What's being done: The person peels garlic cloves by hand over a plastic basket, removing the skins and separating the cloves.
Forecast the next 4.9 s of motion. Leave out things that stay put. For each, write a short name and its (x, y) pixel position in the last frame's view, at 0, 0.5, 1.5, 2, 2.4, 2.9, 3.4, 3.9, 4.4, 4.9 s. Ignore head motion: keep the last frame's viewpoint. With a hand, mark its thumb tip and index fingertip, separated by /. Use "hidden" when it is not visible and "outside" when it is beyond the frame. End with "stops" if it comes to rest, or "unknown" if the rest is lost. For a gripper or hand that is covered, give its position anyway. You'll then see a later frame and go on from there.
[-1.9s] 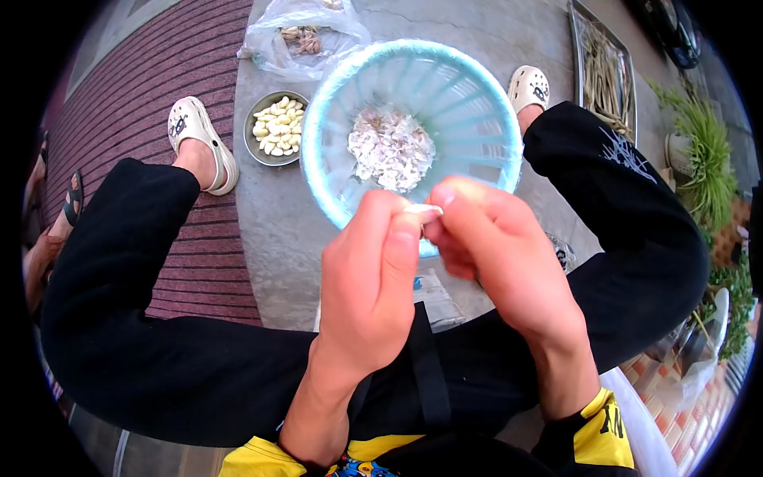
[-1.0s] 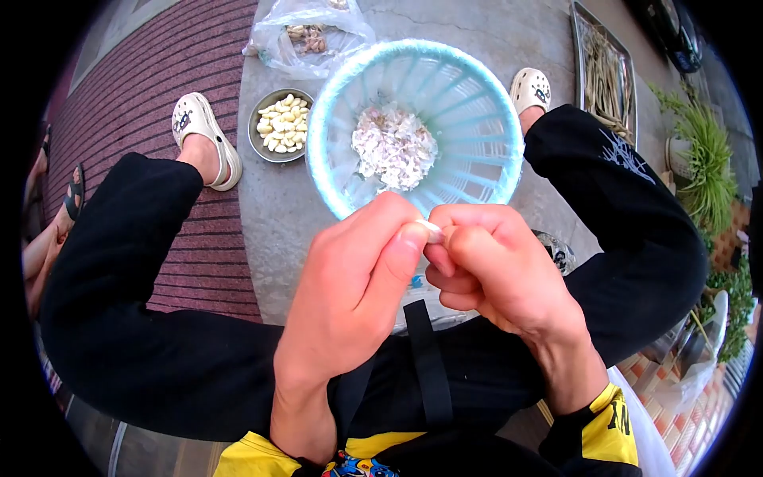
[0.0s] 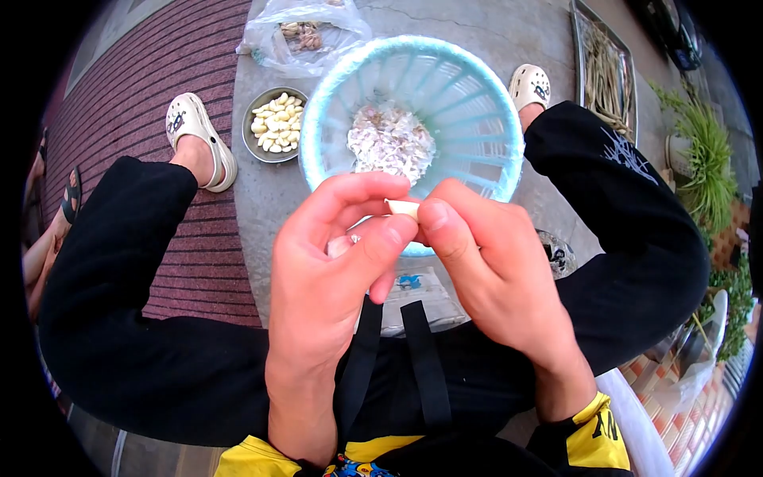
small garlic clove: (404, 209) (411, 225) (380, 209) (408, 204) (407, 197) (424, 210) (419, 206) (390, 187) hidden hidden
purple-white unpeeled garlic piece: (341, 246) (342, 264) (369, 255) (349, 239) (349, 235) (364, 247) (365, 249) (368, 265) (290, 215) (376, 215)
left hand: (403, 218)/(399, 181) (415, 238)/(413, 215) (381, 205)/(399, 180) (397, 214)/(397, 204) (395, 210)/(395, 205) (415, 220)/(415, 210) (408, 220)/(402, 209) (362, 189)/(384, 190) (272, 178)/(286, 162) (342, 175)/(393, 144)
right hand: (423, 210)/(437, 239) (430, 206)/(430, 254) (436, 186)/(436, 173) (421, 185)/(428, 199) (439, 161)/(431, 201) (446, 166)/(434, 242) (433, 172)/(428, 217) (426, 173)/(429, 191) (403, 200)/(411, 203) (377, 241)/(378, 192)

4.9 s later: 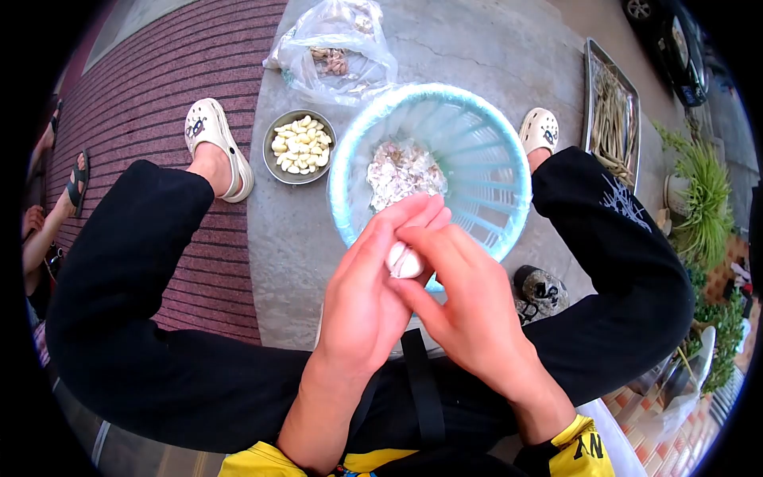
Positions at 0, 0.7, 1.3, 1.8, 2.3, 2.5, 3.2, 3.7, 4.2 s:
purple-white unpeeled garlic piece: (404, 260) (420, 267) (395, 259) (381, 269) (388, 281) hidden hidden hidden hidden
small garlic clove: hidden hidden (449, 244) (423, 240) (433, 264) (437, 275) (410, 250) (421, 262) (419, 263)
left hand: (379, 222)/(423, 196) (395, 242)/(429, 241) (373, 239)/(408, 237) (421, 247)/(422, 229) (418, 251)/(426, 247) (419, 266)/(432, 267) (394, 238)/(407, 244) (409, 245)/(409, 261) (411, 252)/(418, 260)
right hand: (403, 282)/(408, 240) (421, 284)/(417, 227) (449, 244)/(432, 232) (435, 252)/(433, 254) (436, 248)/(440, 270) (445, 261)/(437, 278) (438, 247)/(441, 221) (421, 282)/(438, 277) (429, 265)/(430, 277)

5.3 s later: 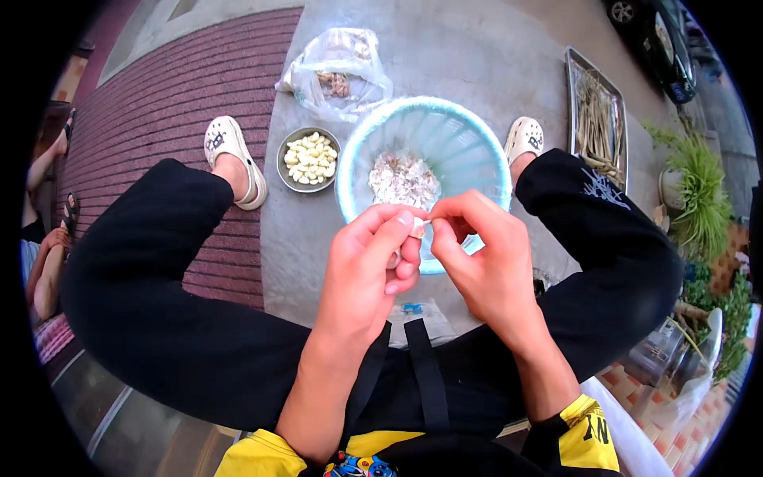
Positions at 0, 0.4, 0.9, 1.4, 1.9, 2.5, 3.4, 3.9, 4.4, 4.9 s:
purple-white unpeeled garlic piece: (393, 258) (400, 229) (408, 193) (416, 158) (422, 193) (423, 196) (424, 200) hidden hidden hidden
small garlic clove: (417, 227) (453, 283) (473, 260) (450, 146) (454, 176) (458, 183) (460, 187) (465, 187) (457, 189) (449, 191)
left hand: (404, 214)/(419, 221) (432, 264)/(445, 279) (478, 235)/(499, 238) (457, 148)/(457, 153) (455, 188)/(453, 174) (456, 198)/(460, 180) (457, 202)/(456, 184) (457, 201)/(460, 189) (454, 185)/(444, 190) (458, 190)/(447, 192)
right hand: (438, 228)/(437, 216) (480, 307)/(477, 296) (507, 264)/(508, 251) (490, 158)/(483, 152) (469, 181)/(470, 171) (477, 186)/(475, 178) (470, 191)/(474, 182) (481, 187)/(483, 184) (471, 167)/(449, 203) (459, 172)/(425, 214)

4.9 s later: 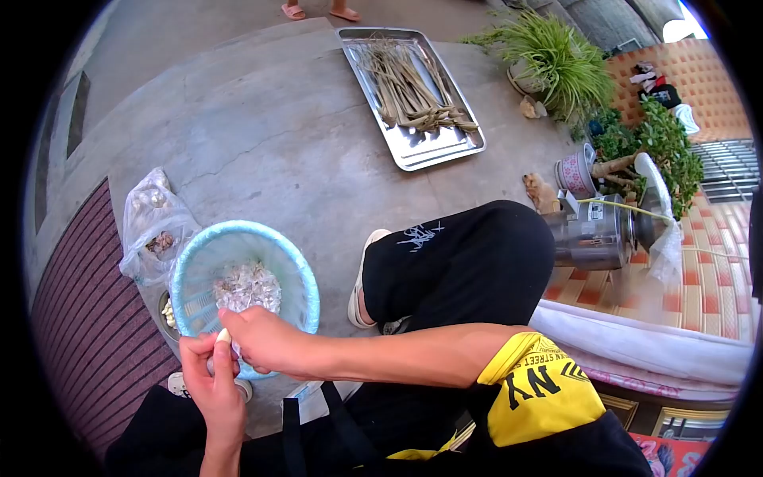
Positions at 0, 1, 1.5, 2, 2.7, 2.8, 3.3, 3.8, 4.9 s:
purple-white unpeeled garlic piece: hidden hidden (209, 354) (207, 355) (210, 361) (210, 361) (211, 362) (202, 355) (240, 359)
left hand: (220, 339)/(218, 344) (213, 325)/(220, 314) (221, 337)/(219, 325) (220, 336)/(217, 319) (222, 339)/(214, 331) (226, 342)/(219, 333) (223, 342)/(216, 335) (218, 337)/(219, 329) (231, 343)/(236, 320)
right hand: (225, 310)/(227, 356) (220, 308)/(231, 323) (215, 317)/(218, 312) (222, 322)/(223, 311) (220, 330)/(225, 327) (224, 333)/(228, 331) (221, 327)/(228, 332) (226, 316)/(230, 308) (240, 367)/(233, 344)

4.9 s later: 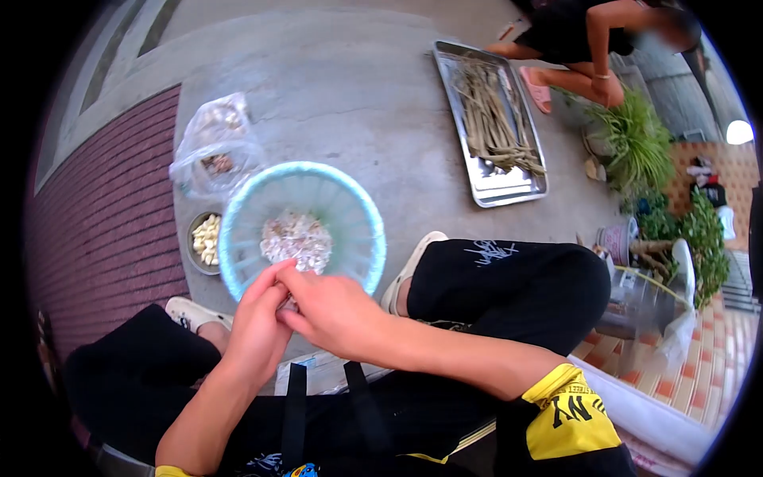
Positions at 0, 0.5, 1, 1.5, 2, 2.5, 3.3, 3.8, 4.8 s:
purple-white unpeeled garlic piece: (288, 303) (319, 278) (310, 282) (310, 277) (296, 268) (296, 251) (295, 271) (294, 284) (282, 286)
left hand: (286, 282)/(299, 261) (310, 262)/(327, 275) (299, 265)/(310, 285) (297, 262)/(303, 281) (286, 265)/(297, 264) (287, 251)/(295, 242) (287, 251)/(302, 237) (296, 251)/(314, 240) (299, 267)/(303, 254)
right hand: (286, 311)/(288, 284) (319, 283)/(331, 273) (309, 291)/(319, 293) (306, 281)/(313, 289) (306, 263)/(311, 269) (335, 244)/(325, 243) (291, 302)/(271, 277) (315, 266)/(309, 250) (311, 246)/(314, 258)

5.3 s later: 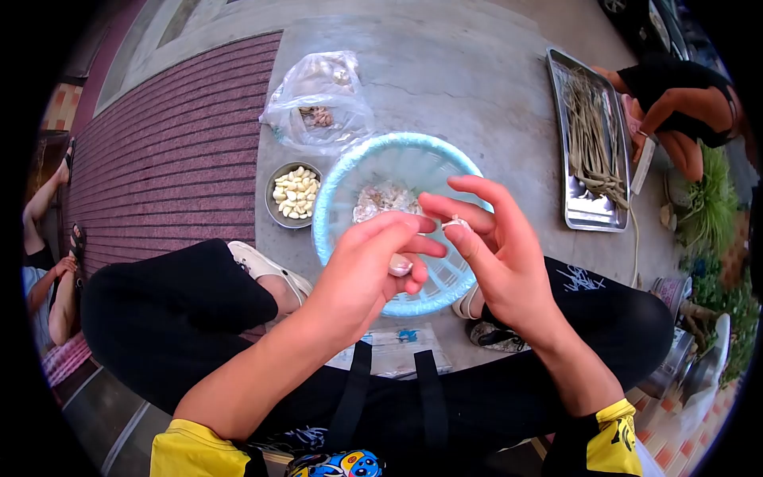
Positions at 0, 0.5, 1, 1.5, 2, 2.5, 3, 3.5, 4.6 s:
purple-white unpeeled garlic piece: (399, 265) (381, 263) (380, 266) (375, 256) (386, 272) (378, 260) (369, 249) (374, 256) hidden
slender garlic clove: (455, 225) (441, 239) (437, 235) (416, 236) (420, 242) (425, 246) (418, 244) (424, 249) (421, 236)
left hand: (411, 221)/(433, 225) (426, 248)/(437, 229) (427, 247)/(425, 236) (417, 242)/(423, 235) (408, 222)/(413, 241) (418, 232)/(431, 252) (412, 233)/(421, 230) (420, 241)/(428, 238) (418, 241)/(424, 228)
right hand: (455, 229)/(452, 188) (450, 245)/(449, 228) (441, 245)/(441, 233) (442, 244)/(438, 225) (437, 258)/(438, 244) (460, 234)/(468, 223) (438, 250)/(434, 240) (436, 253)/(443, 247) (434, 254)/(441, 242)

